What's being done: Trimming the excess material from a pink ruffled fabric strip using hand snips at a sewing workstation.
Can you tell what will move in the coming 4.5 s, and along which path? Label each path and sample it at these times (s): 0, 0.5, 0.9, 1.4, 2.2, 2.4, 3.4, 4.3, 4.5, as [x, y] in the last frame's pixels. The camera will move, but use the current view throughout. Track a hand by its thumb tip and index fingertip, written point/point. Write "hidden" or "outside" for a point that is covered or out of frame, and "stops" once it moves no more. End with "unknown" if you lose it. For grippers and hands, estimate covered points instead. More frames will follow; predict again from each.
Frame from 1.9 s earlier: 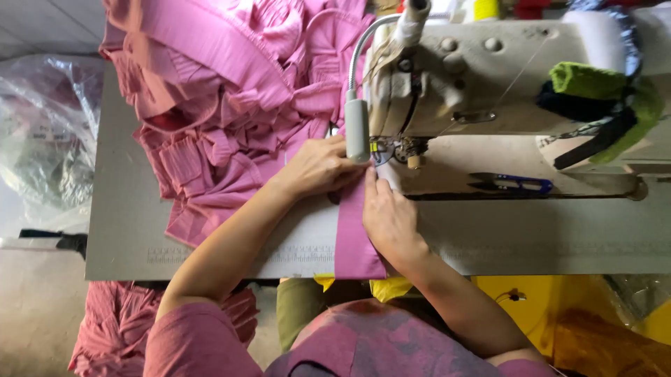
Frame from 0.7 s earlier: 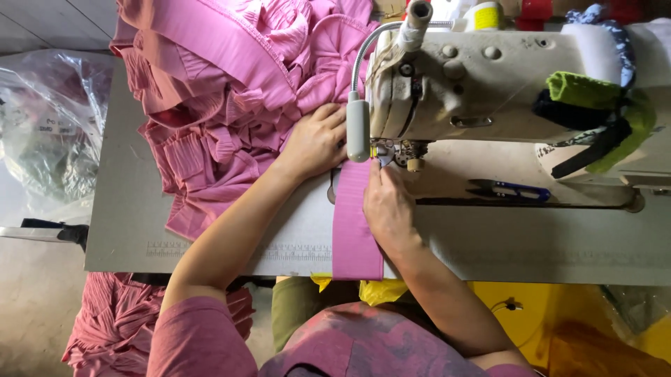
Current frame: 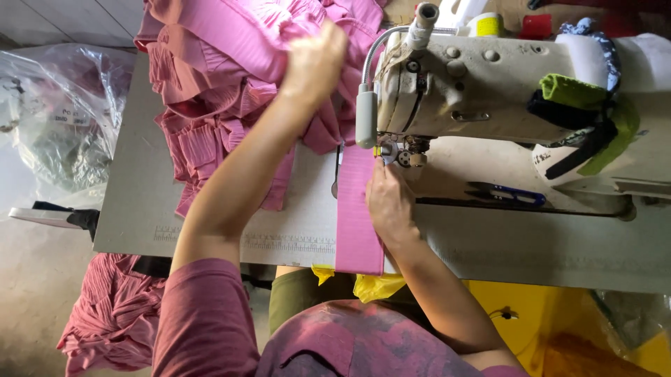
pink ribbed fabric strip: [358, 209] [356, 203] [353, 205] [347, 213] [350, 195] [354, 201] [354, 180] [356, 173] [354, 165]
left hand: [325, 44]/[329, 36] [353, 159]/[363, 155] [363, 173]/[367, 162] [370, 184]/[372, 184] [353, 226]/[360, 207] [360, 175]/[367, 167] [330, 93]/[333, 97] [263, 81]/[253, 44] [357, 166]/[360, 159]
right hand: [373, 180]/[379, 157] [367, 213]/[363, 207] [373, 246]/[376, 245] [360, 203]/[364, 189] [379, 234]/[381, 223] [386, 173]/[377, 157] [374, 174]/[375, 159] stops

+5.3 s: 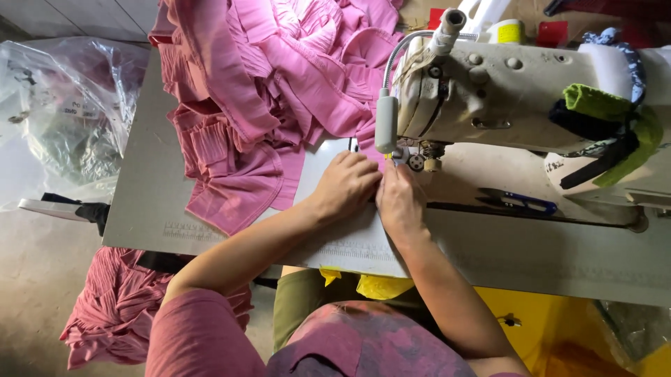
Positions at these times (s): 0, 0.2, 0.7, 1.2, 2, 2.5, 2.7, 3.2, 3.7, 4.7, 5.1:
pink ribbed fabric strip: hidden hidden hidden [185, 163] [444, 235] [374, 264] [365, 261] [366, 236] [366, 245] [367, 232] [367, 229]
left hand: [377, 180]/[380, 175] [376, 179]/[382, 172] [233, 176]/[239, 169] [192, 156]/[192, 154] [274, 229]/[278, 230] [248, 226]/[256, 216] [359, 224]/[351, 223] [382, 195]/[380, 191] [378, 197]/[391, 193] [386, 169]/[375, 166] [375, 162]/[364, 160]
right hand: [385, 177]/[388, 160] [385, 176]/[385, 163] [379, 193]/[382, 178] [330, 227]/[325, 223] [640, 221]/[593, 220] [504, 309]/[496, 295] [436, 339]/[433, 320] [358, 266]/[363, 253] [382, 221]/[384, 212] [388, 188]/[390, 162] [389, 186]/[391, 164]

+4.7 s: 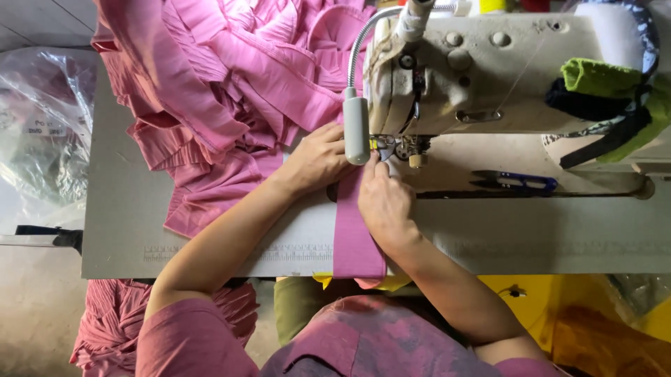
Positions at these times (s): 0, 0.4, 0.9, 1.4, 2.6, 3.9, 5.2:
blue thread snips: [516, 182] [516, 182] [516, 182] [516, 182] [516, 182] [511, 184] [534, 201]
pink ribbed fabric strip: [356, 230] [357, 225] [355, 210] [357, 198] [349, 146] [340, 128] [329, 96]
left hand: [369, 163]/[357, 160] [357, 153]/[346, 151] [308, 62]/[310, 42] [314, 70]/[320, 59] [364, 177]/[369, 168] [353, 143]/[362, 118] [356, 149]/[362, 124]
right hand: [375, 179]/[374, 150] [376, 176]/[376, 152] [371, 174]/[376, 151] [377, 172]/[377, 157] [374, 174]/[374, 152] [521, 213]/[535, 174] [529, 206]/[521, 198]

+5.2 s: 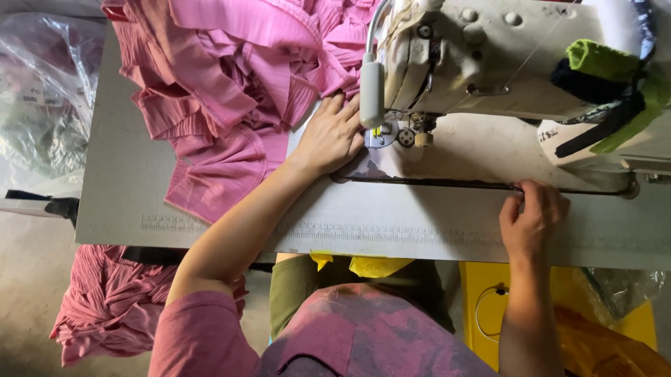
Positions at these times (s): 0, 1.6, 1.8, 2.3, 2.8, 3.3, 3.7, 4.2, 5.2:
blue thread snips: [529, 190] hidden outside [670, 239] [382, 215] [318, 211] [439, 205] [525, 196] [317, 229]
pink ribbed fabric strip: hidden [316, 161] [226, 229] [268, 225] [228, 200] [175, 202] [196, 214] [242, 205] [144, 200]
pink ribbed fabric strip: [341, 73] [529, 321] [505, 258] [480, 212] [449, 204] [449, 204] [449, 204] [441, 190] [426, 188]
left hand: [362, 131]/[369, 106] [360, 249]/[368, 242] [210, 225]/[215, 212] [289, 215]/[264, 218] [276, 208]/[280, 206] [262, 216]/[266, 220] [289, 192]/[279, 197] [276, 161]/[283, 160] [250, 199]/[251, 204]
right hand: [525, 195]/[518, 187] [669, 357]/outside outside [627, 222]/[655, 247] [374, 230]/[384, 206] [322, 221]/[339, 218] [422, 222]/[453, 207] [517, 203]/[533, 196] [324, 205]/[309, 231]

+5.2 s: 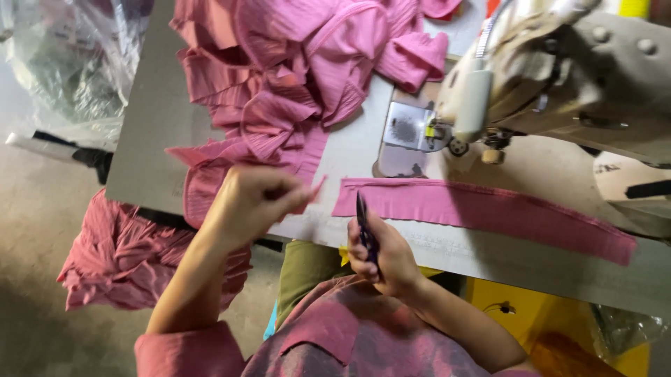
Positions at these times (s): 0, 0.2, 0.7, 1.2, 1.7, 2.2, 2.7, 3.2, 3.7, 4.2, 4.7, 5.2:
blue thread snips: [366, 232] [424, 260] outside [367, 240] [361, 238] [511, 246] [645, 254] [552, 251] [453, 247] [350, 244] [347, 244] [344, 242]
pink ribbed fabric strip: [225, 188] [353, 262] [518, 226] [499, 222] stops
pink ribbed fabric strip: hidden hidden [274, 195] [264, 186] [255, 196] [420, 241] [483, 220] [489, 259] [484, 218] stops
pink ribbed fabric strip: hidden hidden hidden hidden hidden [307, 148] [239, 139] [248, 148] [226, 153] [228, 174] [234, 177] [239, 176]
left hand: [310, 194]/[311, 200] [365, 275]/[365, 264] [352, 208]/[322, 204] [329, 208]/[328, 206] [329, 212]/[327, 213] [310, 269]/[309, 255] [307, 208]/[302, 205] [278, 225]/[287, 231] [305, 192]/[297, 200] [322, 214]/[313, 210] [318, 217]/[310, 214] [319, 220]/[308, 219]
right hand: [372, 207]/[352, 231] [381, 272]/[389, 263] [638, 244]/outside [377, 213]/[349, 237] [367, 208]/[344, 234] [538, 238]/[526, 231] [636, 236]/[636, 244] [668, 262]/[657, 263] [549, 256]/[513, 246] [355, 215]/[330, 239] [347, 215]/[329, 243] [345, 212]/[325, 240]

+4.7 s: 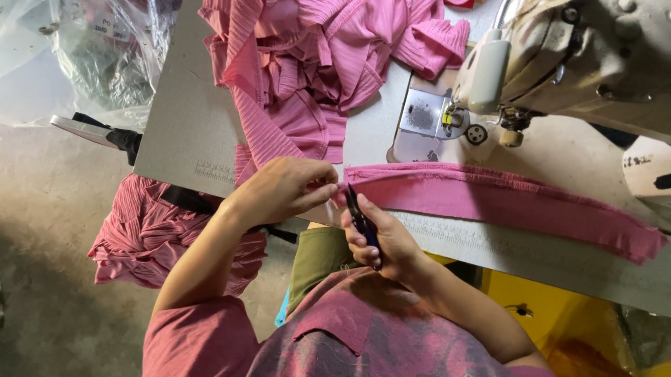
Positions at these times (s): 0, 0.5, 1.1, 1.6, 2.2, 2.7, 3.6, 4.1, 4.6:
blue thread snips: [362, 223] [359, 220] [523, 232] outside [428, 198] [370, 227] hidden hidden hidden
pink ribbed fabric strip: [257, 126] [261, 125] [463, 208] [524, 183] [517, 181] [517, 181] [517, 181] [517, 181] hidden
pink ribbed fabric strip: hidden hidden [296, 97] [285, 136] [284, 142] [290, 145] [495, 243] [499, 201] hidden
pink ribbed fabric strip: hidden hidden hidden hidden hidden hidden [261, 107] [287, 157] [280, 154]
left hand: [334, 191]/[326, 189] [335, 194]/[325, 193] [324, 223]/[324, 219] [349, 189]/[332, 187] [333, 171]/[340, 170] [339, 186]/[338, 194] [332, 251]/[336, 245] [310, 182]/[304, 189] [311, 170]/[304, 182]
right hand: [363, 194]/[344, 221] [361, 191]/[341, 218] [587, 240]/[589, 239] [655, 221]/outside [438, 175]/[409, 184] [372, 197]/[348, 225] [650, 264]/[649, 247] outside unknown

